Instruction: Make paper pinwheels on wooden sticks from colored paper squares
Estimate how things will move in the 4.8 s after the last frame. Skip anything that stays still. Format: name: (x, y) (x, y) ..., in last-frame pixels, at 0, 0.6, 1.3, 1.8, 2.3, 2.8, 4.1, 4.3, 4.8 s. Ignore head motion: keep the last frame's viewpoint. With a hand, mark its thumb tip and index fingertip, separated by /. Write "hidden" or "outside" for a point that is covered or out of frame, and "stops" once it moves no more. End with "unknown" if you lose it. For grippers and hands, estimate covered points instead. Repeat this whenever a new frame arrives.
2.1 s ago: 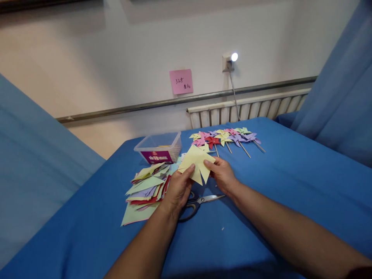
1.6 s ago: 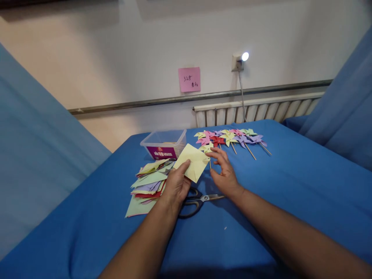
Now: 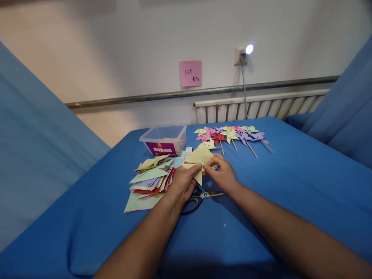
yellow paper pinwheel: (199, 160) (201, 163) (210, 170) (208, 162) (206, 165) (204, 166) (196, 163) (197, 162) (199, 163)
left hand: (205, 164)/(202, 153) (202, 166)/(203, 161) (208, 173)/(208, 163) (208, 168)/(202, 168) (207, 169)/(202, 169) (206, 168)/(202, 170) (198, 162)/(196, 161) (200, 163)/(196, 164) (206, 165)/(198, 169)
right hand: (205, 165)/(207, 170) (212, 157)/(218, 146) (206, 170)/(207, 162) (209, 161)/(213, 157) (207, 164)/(209, 159) (208, 162)/(209, 160) (203, 179)/(201, 174) (203, 174)/(203, 175) (207, 167)/(211, 170)

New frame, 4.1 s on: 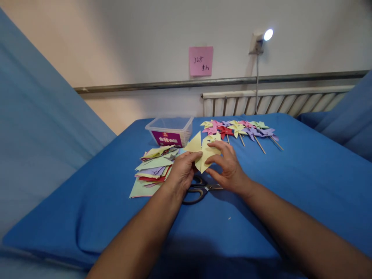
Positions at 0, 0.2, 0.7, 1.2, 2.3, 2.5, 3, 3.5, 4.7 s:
yellow paper pinwheel: (202, 153) (203, 153) (205, 154) (206, 155) (207, 156) (207, 156) (207, 156) (211, 159) (212, 157)
left hand: (204, 153)/(202, 152) (206, 154)/(202, 155) (212, 157)/(203, 160) (213, 158)/(204, 161) (214, 159)/(205, 161) (215, 160)/(206, 162) (215, 160)/(206, 164) (211, 163)/(209, 163) (215, 158)/(213, 158)
right hand: (208, 170)/(206, 165) (208, 165)/(208, 166) (213, 158)/(217, 162) (211, 160)/(215, 162) (213, 160)/(216, 162) (213, 160)/(217, 163) (212, 160)/(217, 164) (217, 152)/(220, 143) (212, 155)/(216, 152)

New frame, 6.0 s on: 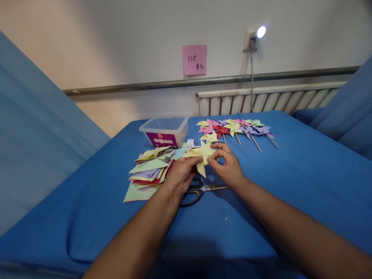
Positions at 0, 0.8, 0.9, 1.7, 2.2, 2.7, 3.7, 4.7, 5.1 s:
yellow paper pinwheel: (202, 155) (203, 158) (203, 158) (203, 158) (205, 160) (210, 171) (207, 159) (201, 155) (203, 156)
left hand: (206, 159)/(205, 156) (209, 159)/(204, 159) (209, 158)/(204, 159) (209, 159)/(204, 161) (206, 162)/(206, 162) (209, 173)/(206, 174) (206, 158)/(204, 153) stops
right hand: (210, 159)/(212, 163) (211, 159)/(214, 164) (211, 159)/(214, 164) (210, 159)/(213, 164) (215, 149)/(215, 147) (208, 169)/(207, 157) (210, 156)/(214, 148) (208, 159)/(211, 164) (208, 159)/(212, 163)

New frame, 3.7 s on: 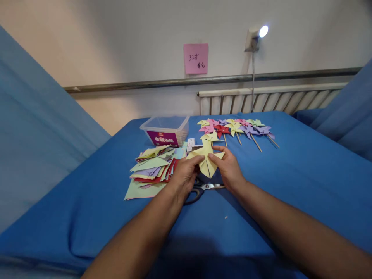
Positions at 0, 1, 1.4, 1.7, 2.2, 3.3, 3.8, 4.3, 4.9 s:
yellow paper pinwheel: (207, 158) (202, 154) (204, 155) (204, 155) (205, 155) (207, 160) (207, 164) (206, 162) (199, 156)
left hand: (206, 157)/(205, 152) (205, 156)/(203, 151) (207, 156)/(205, 151) (209, 157)/(205, 153) (208, 157)/(206, 154) (208, 164)/(207, 158) (207, 166)/(205, 164) (207, 165)/(204, 162) (199, 158)/(196, 155)
right hand: (210, 155)/(214, 147) (208, 158)/(211, 163) (209, 158)/(213, 162) (209, 157)/(213, 163) (208, 158)/(213, 163) (208, 161)/(210, 153) (208, 167)/(209, 159) (207, 166)/(210, 157) (209, 157)/(208, 154)

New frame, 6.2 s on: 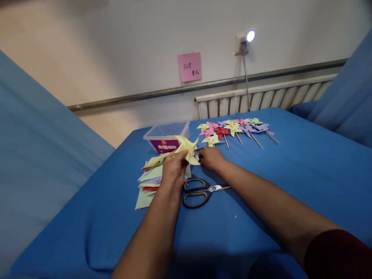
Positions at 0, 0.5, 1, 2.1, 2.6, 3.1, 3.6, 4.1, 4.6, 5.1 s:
yellow paper pinwheel: (188, 149) (189, 149) (192, 150) (199, 153) (200, 153) (201, 154) (202, 154) (207, 155) (210, 156) (210, 156)
left hand: (190, 150)/(186, 148) (191, 151)/(186, 147) (194, 151)/(189, 148) (202, 153)/(197, 150) (203, 154)/(198, 153) (204, 154)/(197, 153) (204, 155)/(198, 154) (207, 158)/(205, 157) (213, 158)/(208, 157) (213, 159)/(208, 156)
right hand: (201, 159)/(200, 159) (200, 157)/(201, 158) (210, 160)/(211, 164) (222, 169)/(222, 172) (224, 170)/(221, 173) (221, 167)/(222, 168) (224, 167)/(223, 168) (215, 162)/(213, 163) stops

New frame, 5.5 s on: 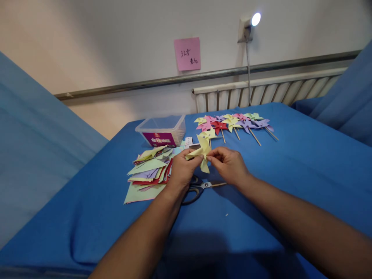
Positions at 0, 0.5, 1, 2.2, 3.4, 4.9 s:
left hand: (206, 156)/(201, 152) (206, 156)/(202, 153) (206, 157)/(204, 155) (206, 159)/(206, 156) (210, 158)/(203, 156) (211, 161)/(210, 154)

